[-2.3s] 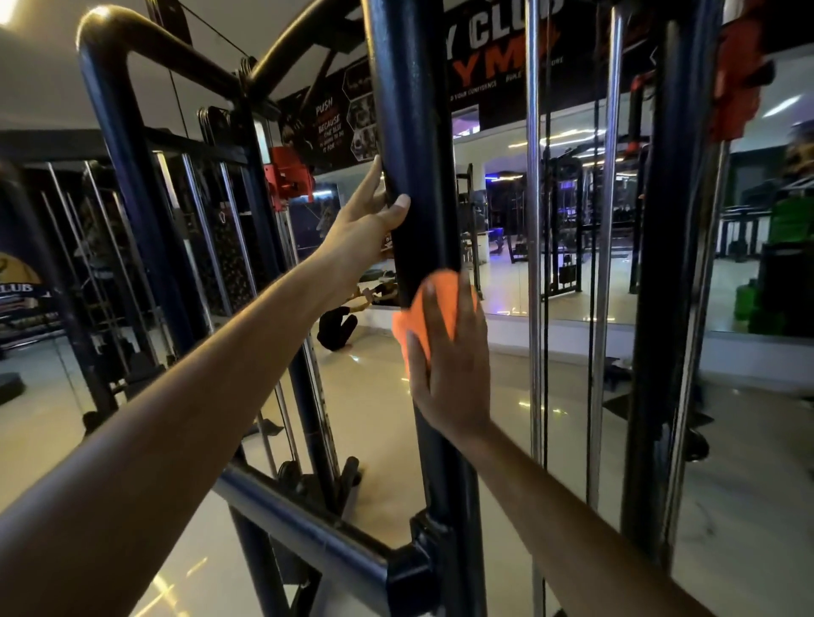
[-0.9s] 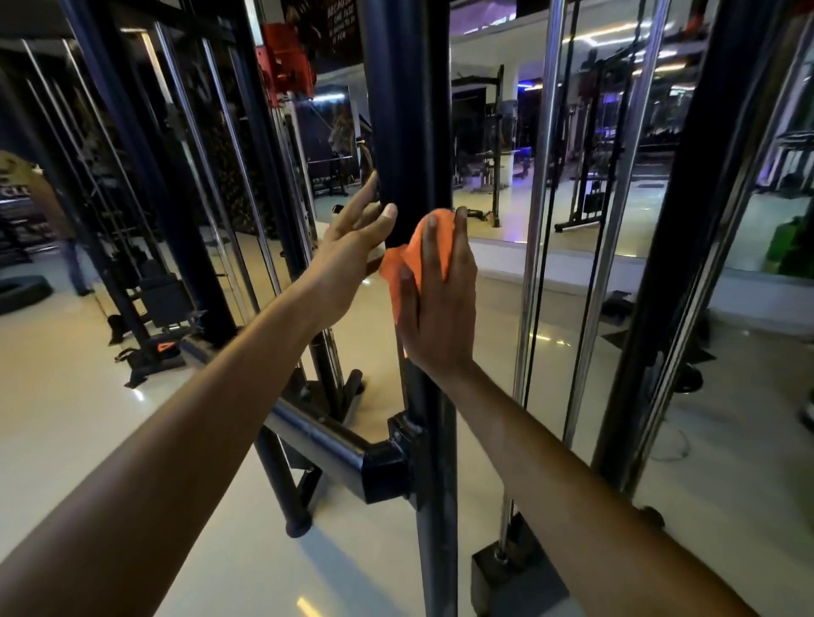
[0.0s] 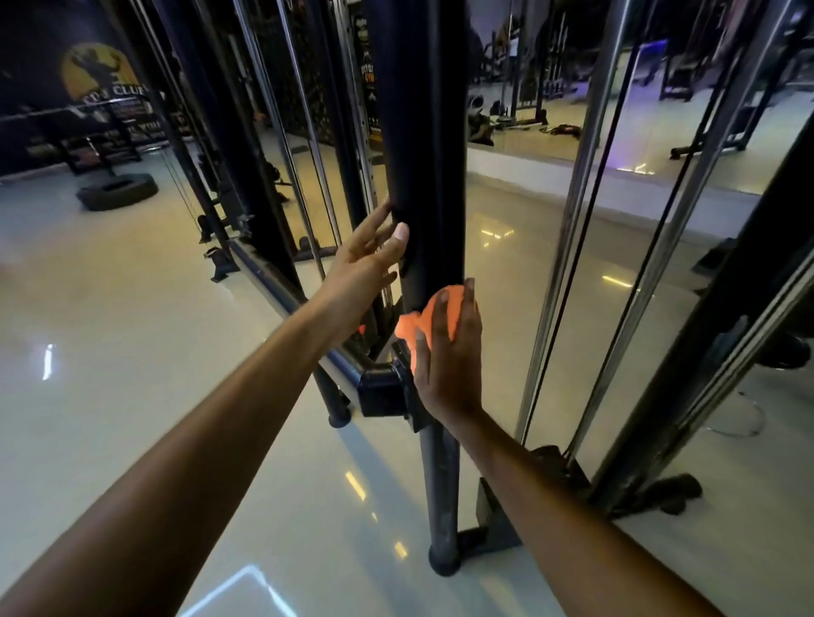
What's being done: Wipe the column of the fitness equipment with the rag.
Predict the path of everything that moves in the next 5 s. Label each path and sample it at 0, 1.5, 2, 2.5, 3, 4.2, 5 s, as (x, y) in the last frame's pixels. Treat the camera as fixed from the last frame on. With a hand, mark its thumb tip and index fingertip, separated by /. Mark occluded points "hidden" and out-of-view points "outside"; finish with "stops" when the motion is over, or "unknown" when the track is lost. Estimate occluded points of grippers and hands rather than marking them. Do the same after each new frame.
orange rag: (430, 324) (439, 381) (444, 395) (447, 414) (445, 433) (441, 477) (440, 490)
left hand: (407, 235)/(390, 198) (409, 340)/(400, 305) (410, 376)/(401, 333) (423, 390)/(406, 350) (426, 392)/(401, 358) (431, 439)/(427, 413) (430, 463)/(429, 440)
right hand: (419, 330)/(445, 290) (426, 385)/(455, 346) (427, 402)/(459, 364) (432, 420)/(452, 389) (433, 440)/(452, 411) (432, 477)/(452, 456) (436, 492)/(453, 470)

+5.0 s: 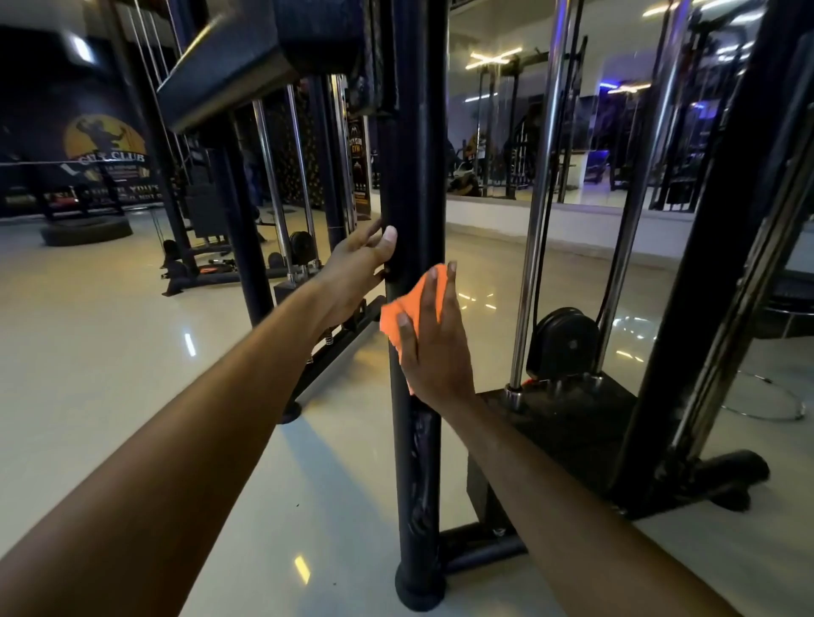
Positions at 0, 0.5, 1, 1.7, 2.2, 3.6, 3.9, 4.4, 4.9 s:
orange rag: (412, 309) (414, 330) (416, 369) (415, 448) (419, 448) (419, 473) (419, 522) (423, 524) (420, 543)
left hand: (396, 237)/(395, 219) (403, 275)/(384, 260) (400, 335)/(384, 318) (401, 366)/(403, 357) (397, 399)/(400, 388) (402, 442)/(407, 433) (407, 468)/(404, 442) (399, 476)/(400, 452) (401, 504)/(404, 483)
right hand: (405, 313)/(434, 268) (405, 337)/(433, 296) (406, 376)/(436, 337) (404, 456)/(431, 419) (399, 459)/(423, 422) (403, 483)/(429, 451) (409, 529)/(432, 497) (405, 539)/(419, 505) (406, 556)/(425, 522)

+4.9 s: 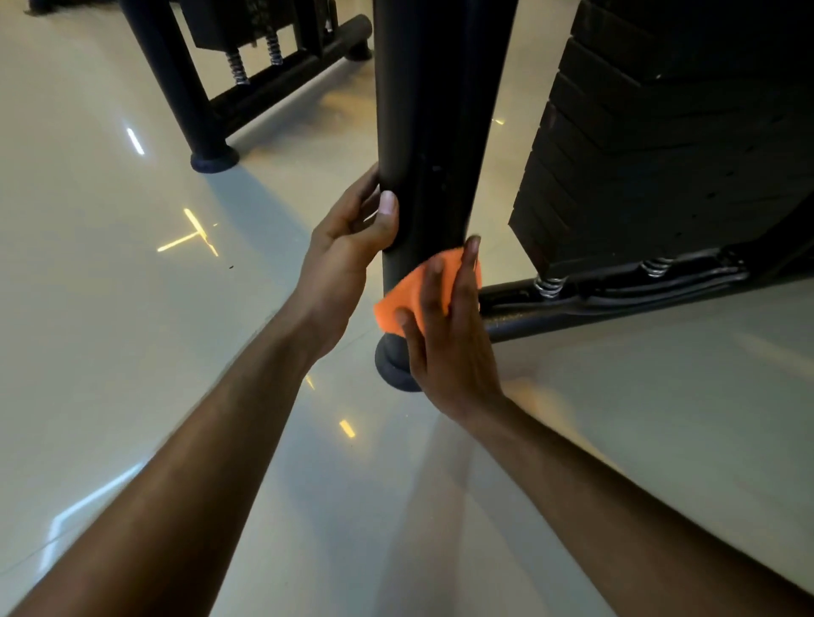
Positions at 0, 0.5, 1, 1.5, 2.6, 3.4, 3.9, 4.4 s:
orange rag: (425, 290) (431, 315) (489, 316) (466, 327) (487, 322) (479, 329) (583, 385) (620, 347)
left hand: (390, 205)/(396, 173) (400, 269)/(394, 237) (404, 293)/(389, 257) (404, 293)/(389, 261) (424, 320)/(388, 287) (429, 321)/(388, 291) (518, 357)/(490, 342) (551, 324)/(532, 308)
right hand: (397, 311)/(436, 252) (403, 330)/(450, 275) (478, 340)/(496, 287) (444, 321)/(467, 285) (478, 331)/(483, 283) (464, 331)/(464, 287) (576, 352)/(560, 325) (623, 300)/(631, 283)

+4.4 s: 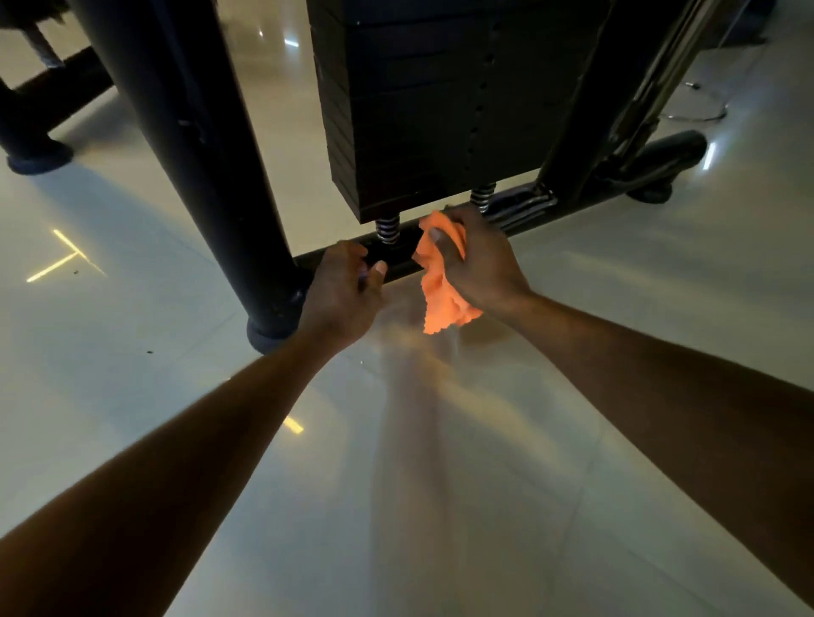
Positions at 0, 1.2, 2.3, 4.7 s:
orange rag: (443, 274) (432, 231) (415, 238) (503, 238)
left hand: (381, 264)/(366, 253) (374, 257)/(366, 236) (355, 256)/(367, 233) (452, 217)/(450, 203)
right hand: (433, 232)/(443, 217) (425, 239)/(427, 207) (390, 237)/(410, 209) (484, 253)/(510, 216)

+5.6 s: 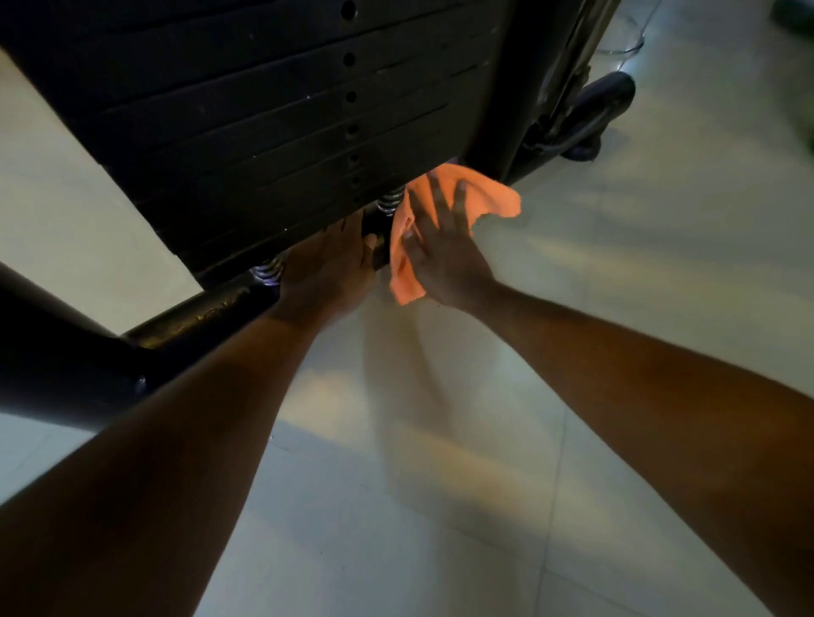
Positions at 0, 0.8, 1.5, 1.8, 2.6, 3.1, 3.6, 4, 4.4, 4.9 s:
orange rag: (440, 216) (451, 214) (455, 204) (466, 211) (443, 203) (451, 192) (491, 205) (582, 167) (521, 165) (521, 166)
left hand: (367, 236)/(356, 215) (377, 239)/(362, 214) (374, 241)/(353, 207) (371, 245)/(352, 210) (399, 240)/(360, 214) (402, 234)/(365, 209) (454, 253)/(407, 224) (518, 179)/(492, 151) (497, 159)/(458, 159) (491, 159)/(453, 160)
right hand: (417, 237)/(419, 233) (421, 213)/(427, 180) (454, 217)/(428, 195) (466, 169)/(449, 155) (442, 199)/(434, 160) (426, 222)/(419, 174) (493, 214)/(483, 170) (578, 169)/(581, 138) (506, 188)/(529, 140) (521, 174)/(524, 134)

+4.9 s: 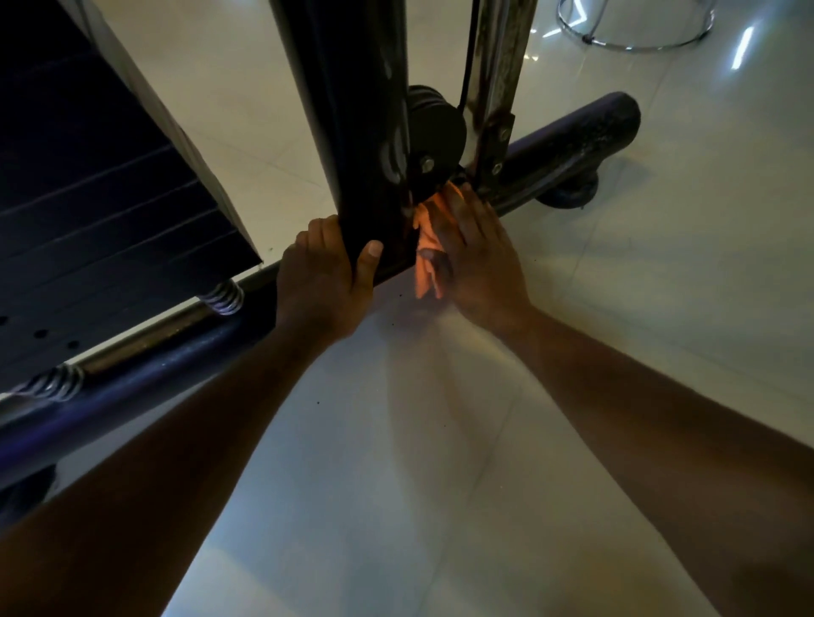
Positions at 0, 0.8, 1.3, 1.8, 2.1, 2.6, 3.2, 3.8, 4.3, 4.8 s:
orange rag: (432, 237) (442, 234) (503, 261) (559, 256) (530, 201) (547, 152) (526, 170) (545, 151) (560, 149) (595, 134)
left hand: (370, 238)/(338, 232) (381, 259)/(333, 233) (451, 301)/(421, 255) (485, 219)/(454, 182) (473, 197)/(447, 172) (475, 203)/(444, 168) (491, 199)/(444, 177) (496, 200)/(448, 173) stops
right hand: (431, 247)/(437, 196) (442, 268)/(434, 199) (507, 249)/(495, 213) (563, 252)/(554, 219) (529, 206)/(538, 161) (530, 167)/(545, 131) (524, 185)/(521, 144) (540, 174)/(536, 134) (565, 160)/(551, 128) (602, 113)/(582, 96)

